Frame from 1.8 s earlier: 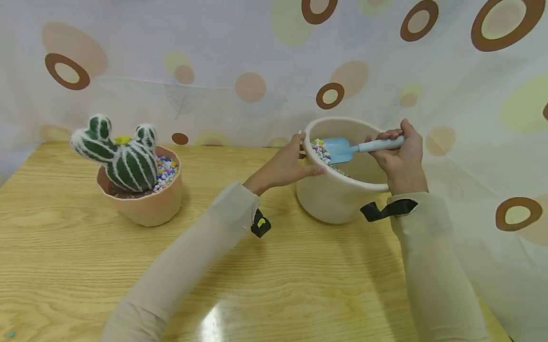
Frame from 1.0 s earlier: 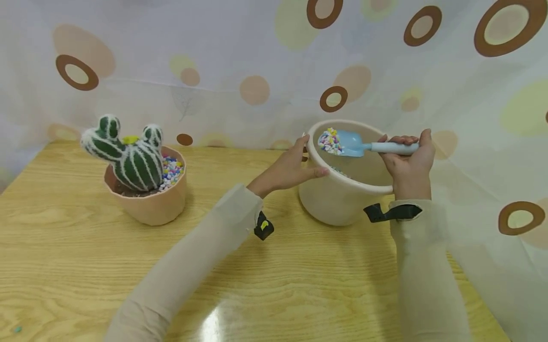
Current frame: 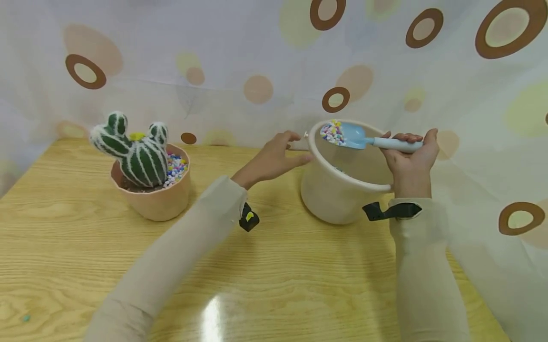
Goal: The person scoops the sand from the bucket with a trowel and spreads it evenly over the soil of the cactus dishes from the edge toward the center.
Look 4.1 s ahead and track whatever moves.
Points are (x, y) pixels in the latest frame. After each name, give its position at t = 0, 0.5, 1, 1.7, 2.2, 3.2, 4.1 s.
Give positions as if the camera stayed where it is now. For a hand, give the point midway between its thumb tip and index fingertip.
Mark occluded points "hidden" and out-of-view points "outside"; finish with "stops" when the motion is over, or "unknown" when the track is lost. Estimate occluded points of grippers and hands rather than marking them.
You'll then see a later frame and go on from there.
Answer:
light blue trowel: (370, 142) (361, 139) (347, 137) (324, 135) (308, 130) (275, 127) (249, 134)
left hand: (311, 148) (290, 146) (269, 144) unknown
right hand: (427, 137) (418, 134) (400, 131) (377, 127) (358, 118) (324, 112) (299, 116)

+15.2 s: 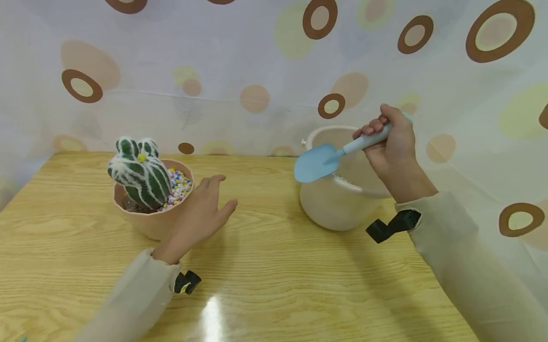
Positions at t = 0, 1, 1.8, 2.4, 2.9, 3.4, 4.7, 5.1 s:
light blue trowel: (344, 151) (387, 145) (385, 161) (381, 168) (369, 170) (364, 169) (355, 165) (358, 160)
left hand: (239, 186) (303, 153) (326, 154) (323, 152) (323, 152) (323, 154) (325, 157) (324, 159)
right hand: (385, 115) (425, 115) (402, 129) (378, 144) (366, 149) (373, 140) (390, 140) (405, 145)

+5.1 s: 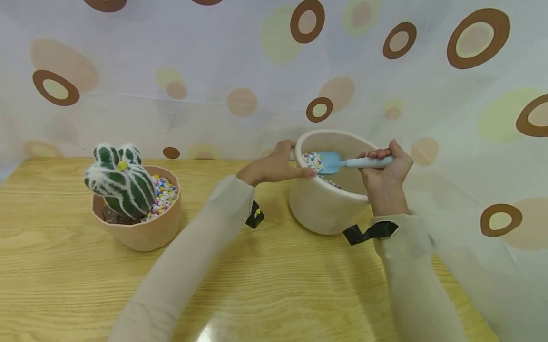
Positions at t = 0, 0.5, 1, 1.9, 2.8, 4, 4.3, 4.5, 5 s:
light blue trowel: (346, 163) (351, 161) (353, 159) (353, 155) (348, 152) (309, 148) (296, 147) (292, 145) (282, 148)
left hand: (313, 162) (314, 161) (313, 160) (313, 160) (294, 154) (250, 156) (238, 158) (235, 160) (228, 181)
right hand: (391, 148) (403, 153) (407, 153) (407, 154) (400, 151) (363, 141) (349, 138) (345, 137) (336, 138)

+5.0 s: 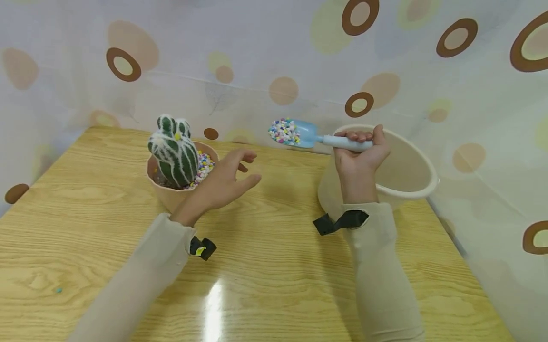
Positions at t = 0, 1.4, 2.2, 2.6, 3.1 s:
light blue trowel: (320, 139) (287, 146) (271, 157) (264, 162) hidden
left hand: (266, 165) (181, 200) (163, 169) (171, 165) unknown
right hand: (377, 133) (342, 138) (326, 146) (318, 150) unknown

